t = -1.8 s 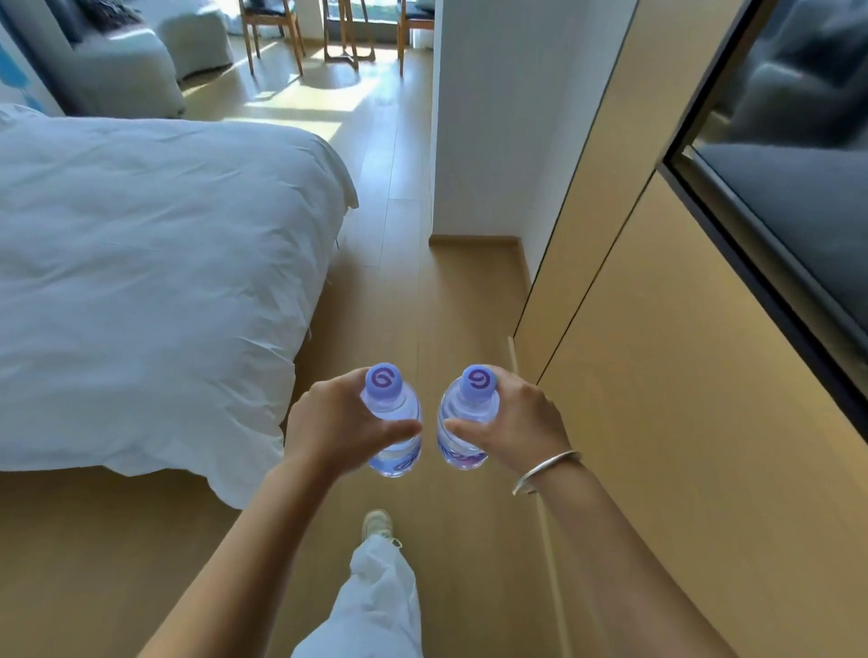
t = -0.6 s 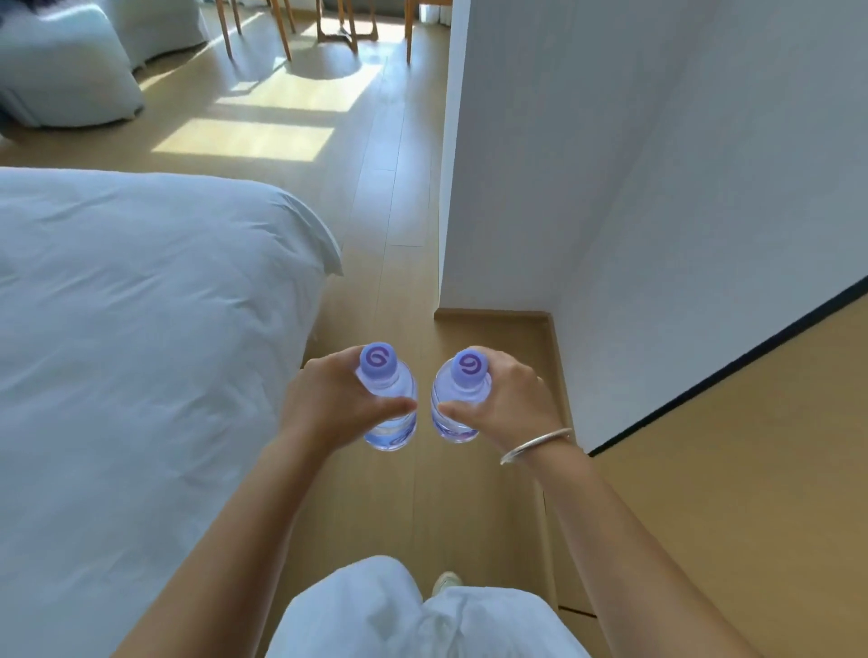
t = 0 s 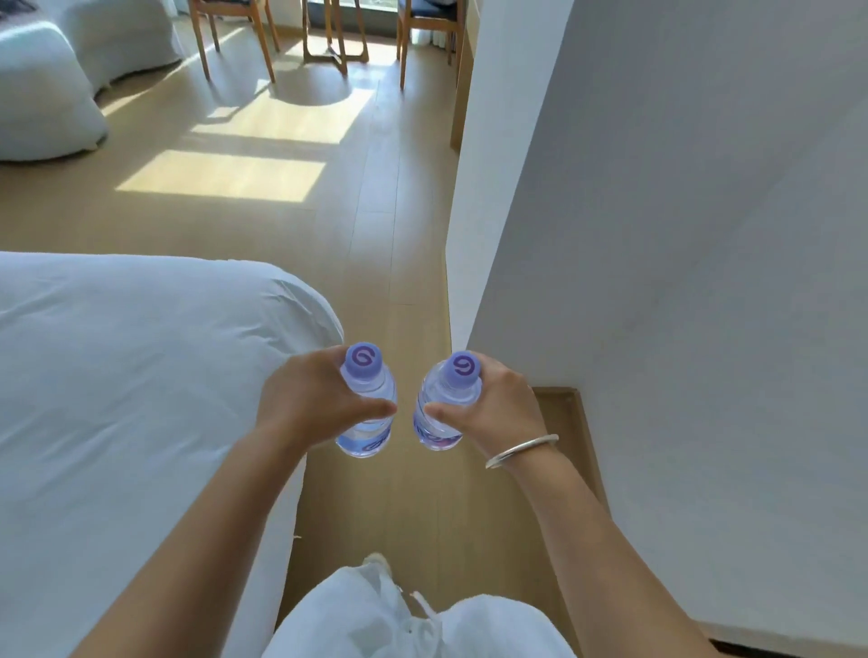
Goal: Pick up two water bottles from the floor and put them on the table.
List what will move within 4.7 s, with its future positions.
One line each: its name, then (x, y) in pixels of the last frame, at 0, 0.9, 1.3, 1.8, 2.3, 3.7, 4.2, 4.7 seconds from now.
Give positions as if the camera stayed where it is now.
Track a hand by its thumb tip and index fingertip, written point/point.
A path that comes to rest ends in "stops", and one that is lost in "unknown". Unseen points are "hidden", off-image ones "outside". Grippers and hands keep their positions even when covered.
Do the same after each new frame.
clear water bottle with purple cap: (365, 400) (355, 92) (358, 38) outside outside outside outside hidden
clear water bottle with purple cap: (448, 400) (399, 118) (391, 69) (404, 9) outside outside outside hidden
left hand: (395, 401)/(369, 384) (373, 115)/(359, 107) (373, 63)/(361, 53) outside outside outside outside (450, 15)/(465, 28)
right hand: (426, 404)/(442, 371) (387, 117)/(395, 106) (381, 66)/(390, 60) (399, 10)/(409, 2) outside outside outside/(501, 7) (444, 22)/(452, 38)

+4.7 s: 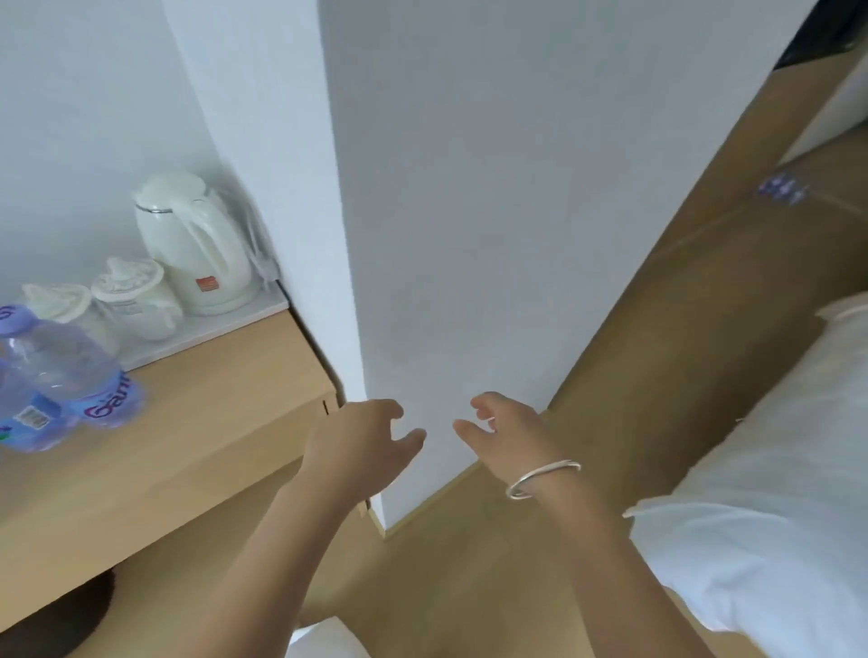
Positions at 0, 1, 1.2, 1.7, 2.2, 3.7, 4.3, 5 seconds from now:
left hand: (423, 415)/(403, 391) (749, 283)/(729, 284) (784, 270)/(762, 270) (847, 232)/(821, 232) (862, 182)/(843, 181) outside outside outside
right hand: (454, 415)/(466, 394) (779, 304)/(787, 310) (811, 290)/(817, 295) outside outside outside outside outside

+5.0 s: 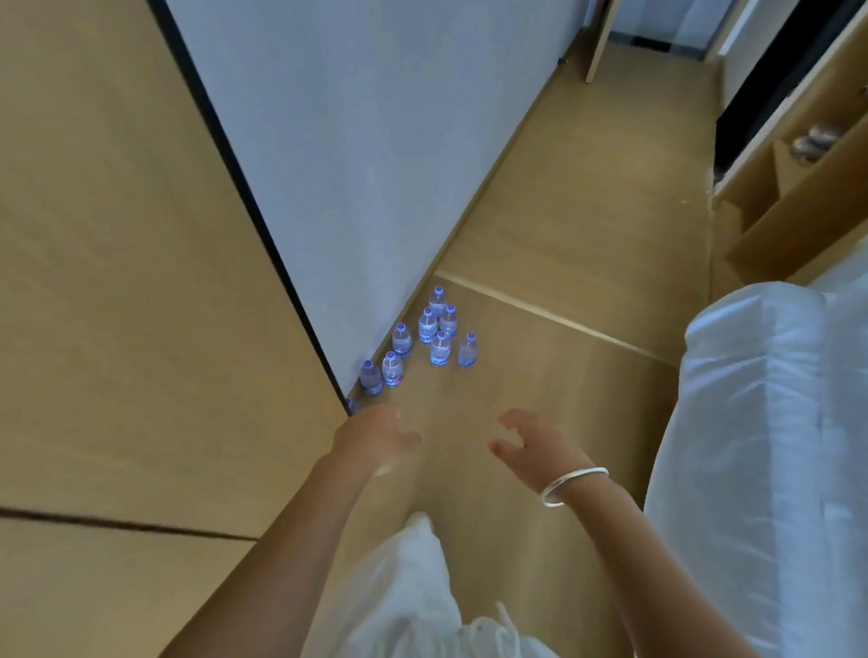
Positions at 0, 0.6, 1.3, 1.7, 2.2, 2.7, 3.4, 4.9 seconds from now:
clear water bottle with purple cap: (370, 377) (370, 377) (370, 377) (369, 375) (383, 380) (392, 347) outside hidden
clear water bottle with purple cap: (392, 368) (392, 368) (392, 368) (392, 369) (410, 364) (415, 322) (319, 614) hidden
left hand: (416, 431)/(398, 430) (415, 312)/(396, 316) (382, 373)/(368, 377) (381, 376)/(364, 377) (398, 373)/(382, 375) (409, 334)/(380, 338) outside unknown
right hand: (488, 438)/(496, 415) (471, 291)/(470, 288) (411, 355)/(411, 343) (397, 376)/(393, 357) (408, 366)/(408, 354) (412, 322)/(406, 315) outside/(307, 645) unknown

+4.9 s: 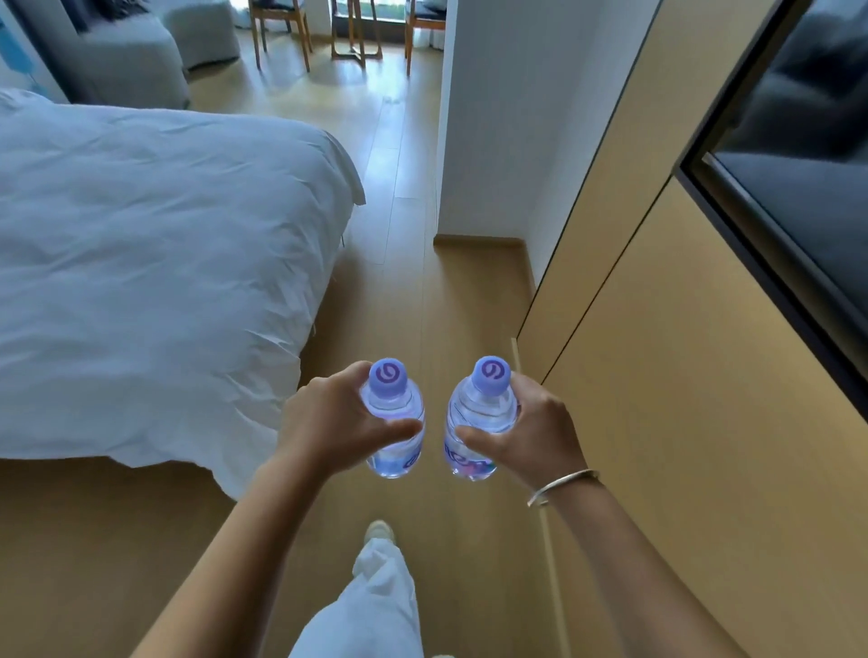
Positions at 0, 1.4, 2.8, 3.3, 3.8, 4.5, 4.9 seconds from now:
clear water bottle with purple cap: (392, 419) (410, 89) outside outside outside outside outside
clear water bottle with purple cap: (480, 419) (449, 98) (412, 8) outside outside outside outside
left hand: (416, 425)/(393, 384) (419, 89)/(409, 91) outside outside outside outside outside
right hand: (457, 428)/(479, 389) (440, 98)/(450, 92) (407, 7)/(415, 6) outside outside outside outside

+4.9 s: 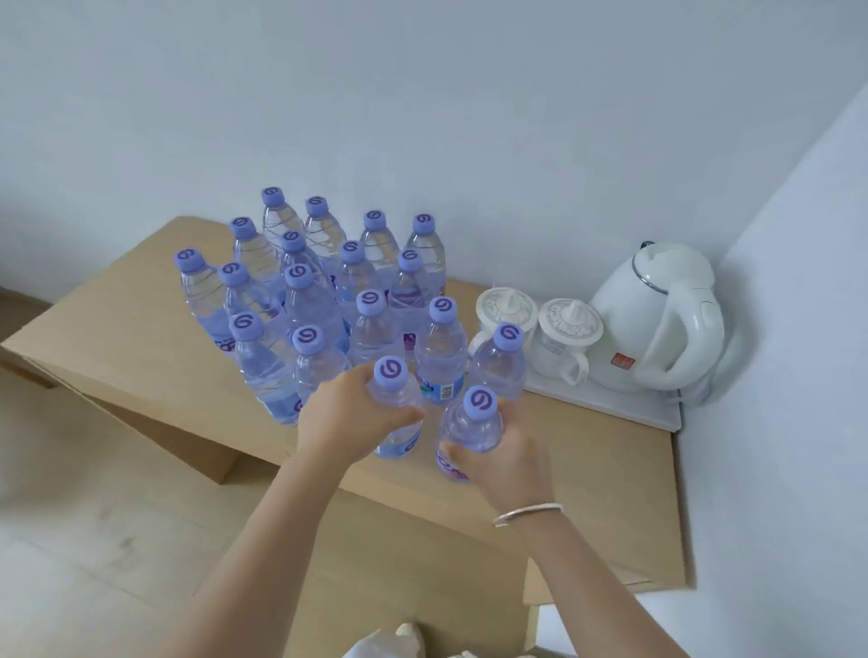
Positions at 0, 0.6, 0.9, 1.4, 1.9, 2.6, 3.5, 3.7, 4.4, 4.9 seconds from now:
left hand: (422, 405)/(394, 383) (428, 462)/(396, 456) (551, 550)/(526, 524) outside outside unknown
right hand: (444, 440)/(471, 407) (457, 473)/(500, 431) (561, 573)/(577, 537) outside unknown

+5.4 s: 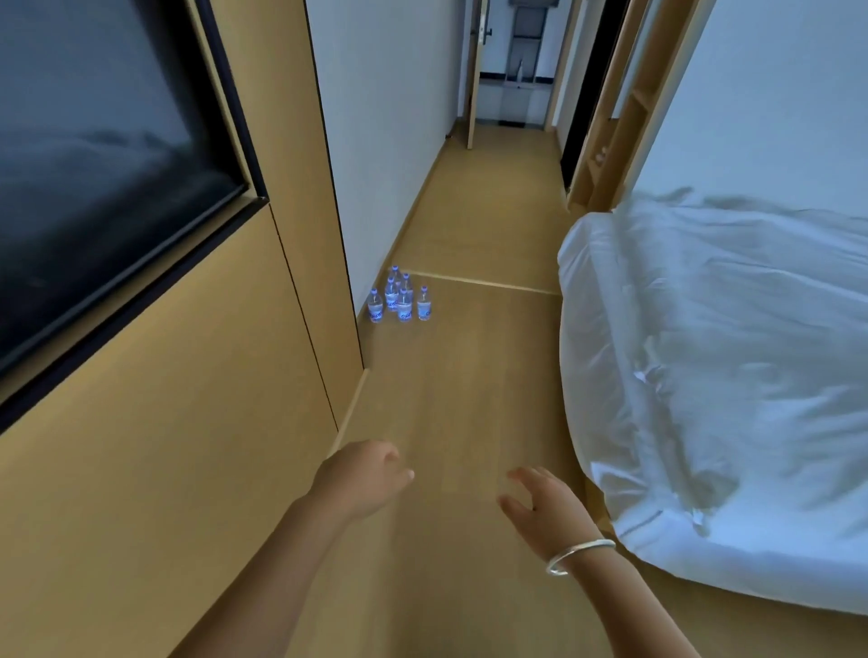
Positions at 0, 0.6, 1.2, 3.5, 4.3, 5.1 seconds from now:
clear water bottle with purple cap: hidden hidden (387, 221) (353, 344) (377, 220) (422, 249)
clear water bottle with purple cap: (376, 304) (376, 304) (376, 304) (380, 304) (383, 204) (405, 227)
left hand: (412, 465)/(396, 458) (444, 291)/(432, 293) (427, 224)/(418, 225) (348, 336)/(352, 349) (379, 217)/(368, 213) (416, 229)/(404, 235)
right hand: (498, 491)/(501, 469) (494, 299)/(495, 296) (464, 225)/(466, 225) (375, 302)/(381, 299) (382, 202)/(375, 201) (408, 236)/(393, 217)

